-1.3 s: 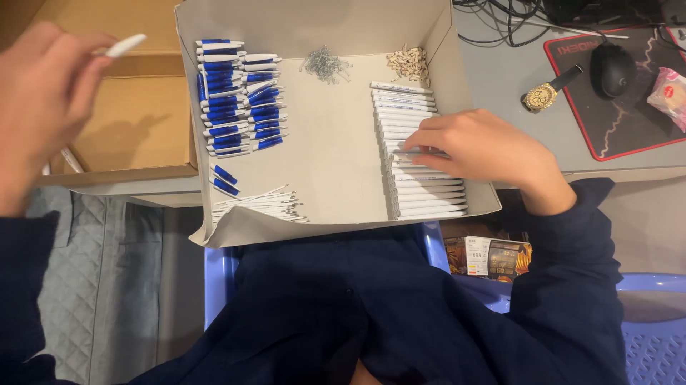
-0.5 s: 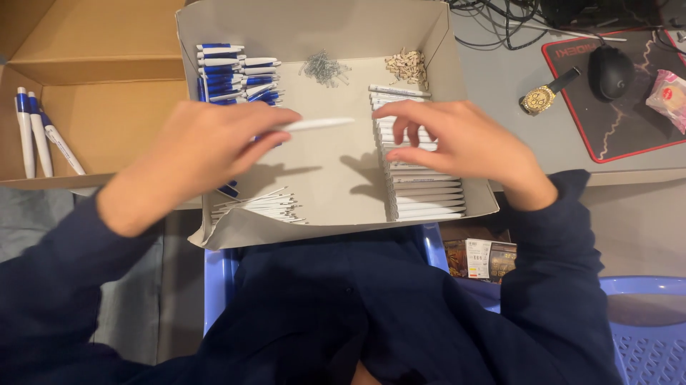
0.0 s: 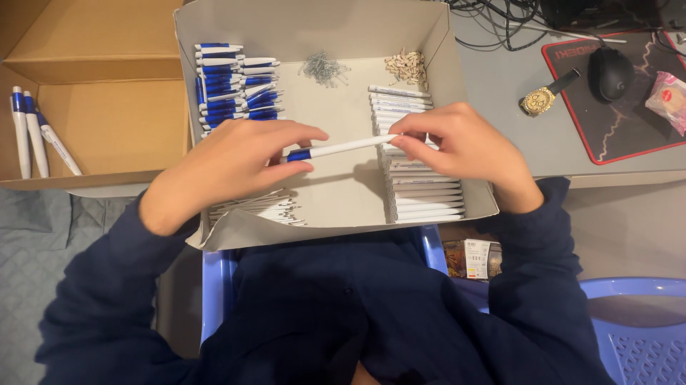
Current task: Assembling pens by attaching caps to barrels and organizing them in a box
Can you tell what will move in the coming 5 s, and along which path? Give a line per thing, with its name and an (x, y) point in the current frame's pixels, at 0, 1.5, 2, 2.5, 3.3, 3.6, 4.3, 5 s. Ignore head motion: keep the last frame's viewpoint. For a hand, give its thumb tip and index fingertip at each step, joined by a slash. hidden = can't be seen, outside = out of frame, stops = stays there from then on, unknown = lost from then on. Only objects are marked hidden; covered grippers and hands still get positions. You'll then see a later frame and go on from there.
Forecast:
white pen barrel: (354, 144) (357, 155) (357, 156) (358, 153) (361, 153) (363, 154) (368, 156) (361, 151)
blue pen cap with white clip: (299, 155) (310, 160) (311, 163) (311, 159) (313, 157) (313, 159) (318, 162) (313, 154)
left hand: (307, 168)/(321, 139) (304, 168)/(315, 156) (305, 168)/(315, 163) (311, 172)/(319, 150) (307, 168)/(314, 154) (309, 168)/(316, 156) (304, 163)/(316, 163) (308, 174)/(321, 141)
right hand: (396, 142)/(395, 146) (393, 145)/(416, 174) (395, 147)/(404, 168) (395, 143)/(405, 167) (395, 151)/(387, 157) (394, 153)/(389, 153) (397, 159)/(390, 151) (396, 144)/(394, 158)

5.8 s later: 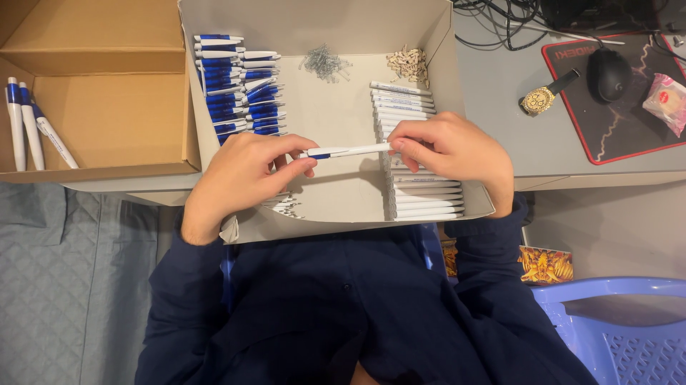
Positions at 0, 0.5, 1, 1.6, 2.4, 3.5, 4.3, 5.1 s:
left hand: (305, 160)/(317, 157) (305, 157)/(317, 161) (302, 150)/(312, 170) (305, 151)/(305, 183) (314, 162)/(319, 133) (311, 164)/(320, 145) (306, 160)/(321, 147) (302, 151)/(321, 155)
right hand: (399, 140)/(395, 155) (398, 142)/(392, 153) (406, 140)/(394, 150) (399, 144)/(385, 143) (402, 144)/(393, 150) (403, 142)/(395, 151) (400, 149)/(392, 147) (400, 155)/(392, 146)

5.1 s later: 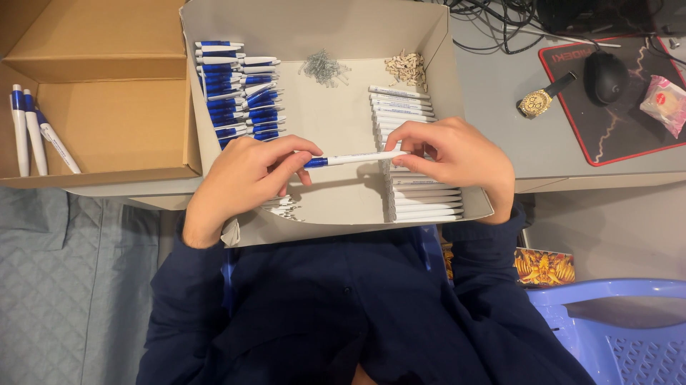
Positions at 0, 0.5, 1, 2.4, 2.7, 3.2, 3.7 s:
left hand: (302, 155)/(320, 158) (310, 170)/(320, 151) (307, 167)/(319, 152) (303, 148)/(306, 181) (304, 148)/(305, 182) (310, 162)/(317, 147) (302, 150)/(312, 163)
right hand: (399, 158)/(391, 149) (401, 150)/(392, 150) (405, 140)/(402, 159) (399, 154)/(390, 146) (401, 150)/(392, 147) (405, 140)/(395, 150) (401, 148)/(391, 145)

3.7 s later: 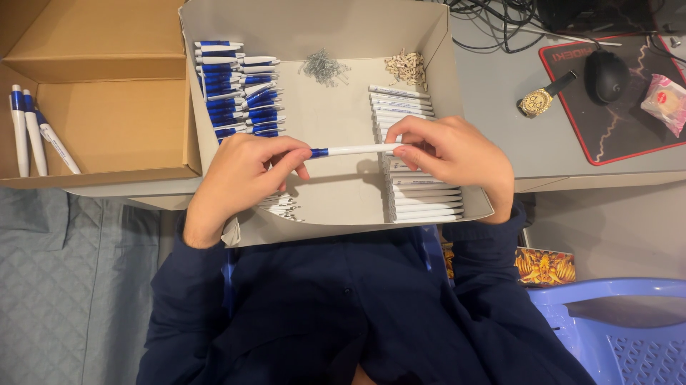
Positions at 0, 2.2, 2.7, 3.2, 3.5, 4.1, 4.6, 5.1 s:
blue pen cap with white clip: (318, 153) hidden hidden (393, 34) (312, 54) hidden hidden hidden

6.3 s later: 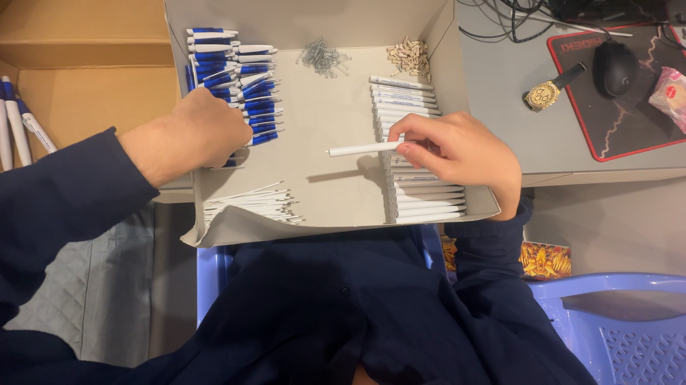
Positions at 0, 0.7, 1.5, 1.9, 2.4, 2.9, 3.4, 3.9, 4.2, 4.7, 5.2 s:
white pen barrel: (364, 149) (365, 151) (378, 154) (383, 156) (380, 151) stops
thin white ink refill: hidden hidden hidden (347, 158) (333, 150) (326, 147) (318, 144) (310, 141) (296, 149) (250, 184) hidden
left hand: (214, 148)/(217, 147) (294, 156)/(298, 126) (340, 160)/(334, 164) (336, 157)/(337, 156) (279, 154)/(287, 151) (264, 155)/(275, 147) (248, 156)/(262, 143) (244, 152)/(255, 140) (237, 150)/(249, 139) (230, 172)/(231, 173) (229, 195)/(233, 195)
right hand: (404, 144)/(393, 143) (405, 145)/(394, 144) (400, 155)/(393, 142) (395, 158)/(393, 154) (397, 154)/(395, 152) stops

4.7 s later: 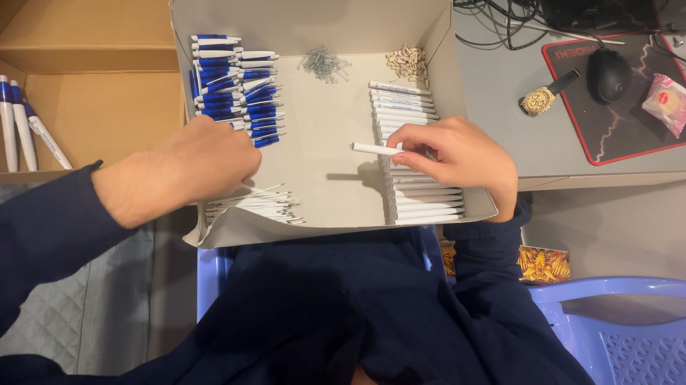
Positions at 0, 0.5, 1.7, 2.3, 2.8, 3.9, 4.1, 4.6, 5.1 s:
white pen barrel: (381, 150) (380, 150) (385, 162) (385, 160) (384, 158) (390, 133) (392, 136) (397, 145) (401, 153)
left hand: (232, 175)/(232, 176) (230, 198)/(234, 198) (343, 180)/(347, 181) (327, 162)/(328, 168) (302, 61)/(301, 66) unknown
right hand: (397, 155)/(396, 152) (398, 156)/(394, 153) (395, 161)/(382, 161) (396, 161)/(380, 158) (398, 158)/(390, 160) (405, 139)/(388, 135) (404, 139)/(391, 137) (412, 148)/(407, 143) (419, 150)/(414, 151)

